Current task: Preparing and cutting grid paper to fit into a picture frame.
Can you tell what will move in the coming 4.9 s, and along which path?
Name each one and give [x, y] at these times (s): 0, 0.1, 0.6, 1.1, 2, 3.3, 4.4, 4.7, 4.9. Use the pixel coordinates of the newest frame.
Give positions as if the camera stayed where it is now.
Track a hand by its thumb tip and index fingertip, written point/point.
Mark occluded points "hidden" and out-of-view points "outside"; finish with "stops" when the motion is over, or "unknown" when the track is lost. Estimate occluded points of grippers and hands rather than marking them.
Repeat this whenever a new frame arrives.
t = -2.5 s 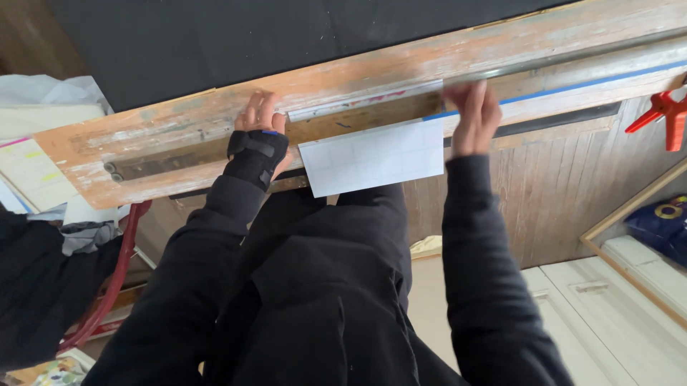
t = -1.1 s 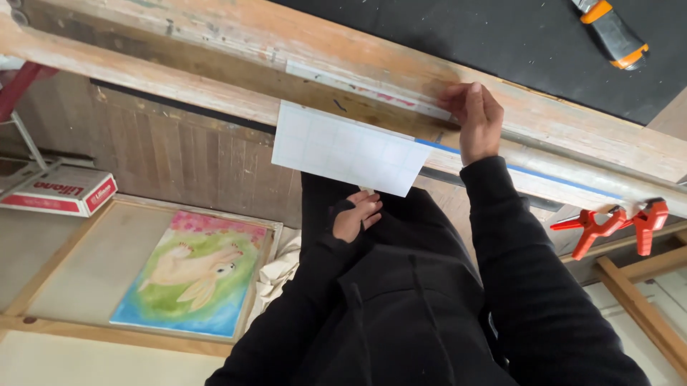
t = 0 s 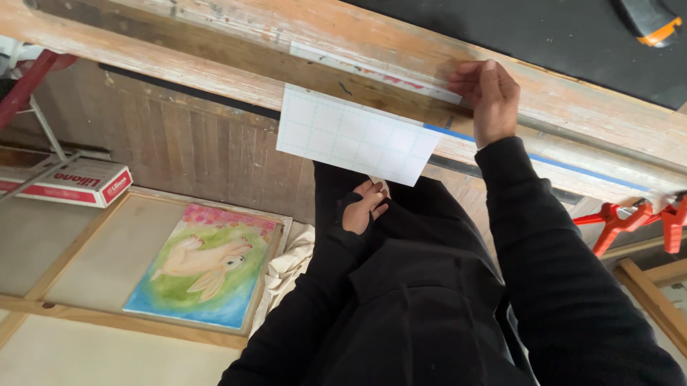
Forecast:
white grid paper sheet: [362, 123] [361, 121] [319, 108] [290, 100] [296, 102] [335, 115] [334, 118] [330, 120] [336, 124]
left hand: [377, 194]/[373, 180] [370, 192]/[366, 179] [276, 161]/[253, 141] [248, 115]/[228, 88] [246, 101]/[242, 93] [266, 76]/[275, 38] [265, 79]/[263, 32] [258, 83]/[263, 32] [258, 83]/[261, 33]
right hand: [492, 61]/[464, 72] [491, 56]/[463, 68] [310, 4]/[300, 8] [260, 70]/[251, 14] [262, 66]/[255, 22] [466, 62]/[442, 65] [353, 190]/[346, 193] [339, 186]/[336, 185] [332, 176]/[329, 173]

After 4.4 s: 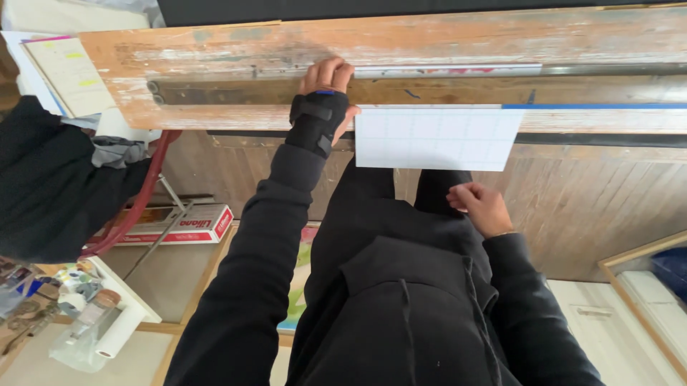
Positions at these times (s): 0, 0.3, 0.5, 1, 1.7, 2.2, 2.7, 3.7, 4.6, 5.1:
right hand: [461, 186]/[452, 191] [446, 187]/[440, 186] [439, 180]/[431, 177] [369, 203]/[372, 184] [355, 209]/[359, 180] [438, 211]/[450, 205] [458, 208]/[470, 188] [458, 206]/[469, 186] [595, 20]/[552, 33] [579, 20]/[534, 37]

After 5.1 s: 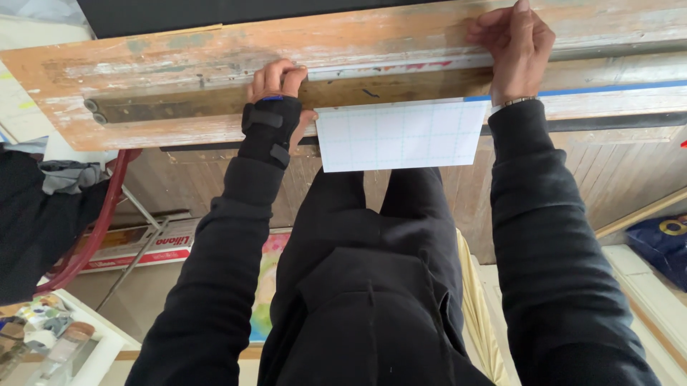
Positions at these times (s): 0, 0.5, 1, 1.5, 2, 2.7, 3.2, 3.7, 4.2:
white grid paper sheet: [401, 123] [400, 124] [387, 129] [386, 128] [383, 129] [384, 130] [384, 129] [388, 128] [400, 125]
right hand: [530, 5]/[489, 24] [519, 3]/[482, 23] [344, 39]/[335, 56] [339, 42]/[331, 56] [336, 43]/[332, 56] [337, 43]/[331, 57] [337, 44]/[331, 57] [396, 37]/[381, 52] [533, 12]/[503, 24]

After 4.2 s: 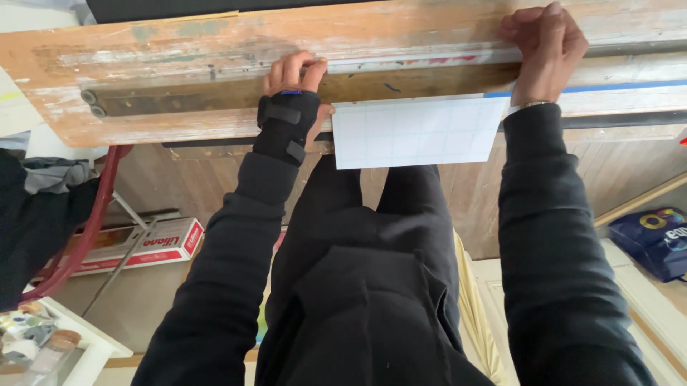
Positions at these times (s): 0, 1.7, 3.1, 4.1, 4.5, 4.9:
white grid paper sheet: [419, 120] [423, 127] [395, 134] [348, 143] [361, 136] [300, 169]

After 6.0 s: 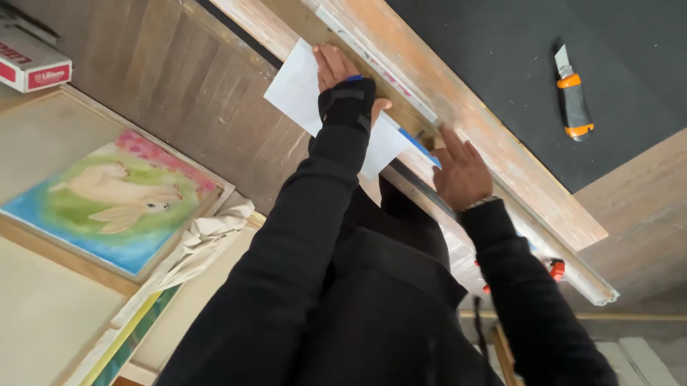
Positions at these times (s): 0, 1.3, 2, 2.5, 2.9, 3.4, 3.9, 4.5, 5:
orange and black utility knife: [572, 96] [572, 96] [572, 96] [572, 96] [572, 96] [572, 96] [572, 96] [538, 63] [302, 14]
left hand: [392, 101]/[332, 48] [381, 76]/[340, 41] [370, 63]/[333, 25] [360, 76]/[352, 30] [358, 101]/[364, 52] [394, 80]/[334, 28] [404, 87]/[331, 30] [408, 92]/[336, 32] [410, 93]/[336, 31]
right hand: [434, 174]/[432, 153] [523, 137]/[527, 121] [451, 175]/[450, 138] [457, 181]/[461, 137] [455, 180]/[459, 134] [453, 182]/[457, 138] [563, 127]/[594, 103] [554, 83]/[568, 78] [396, 58]/[385, 14]

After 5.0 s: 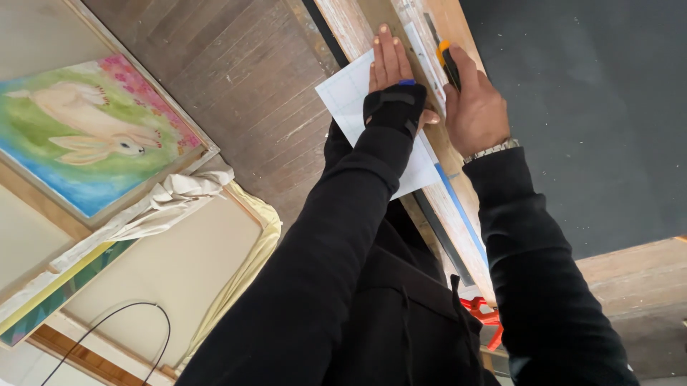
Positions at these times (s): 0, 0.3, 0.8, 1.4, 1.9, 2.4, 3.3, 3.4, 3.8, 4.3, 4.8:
orange and black utility knife: [447, 58] [438, 55] [431, 51] [432, 58] [443, 78] [462, 110] [493, 169] [496, 175] [506, 193] [513, 213] [500, 150]
right hand: [448, 89]/[457, 46] [442, 84]/[445, 41] [435, 82]/[435, 38] [437, 86]/[436, 47] [448, 105]/[447, 70] [462, 133]/[463, 101] [490, 183]/[490, 158] [493, 189]/[493, 164] [502, 207]/[503, 182] [512, 226]/[513, 200] [497, 172]/[505, 142]

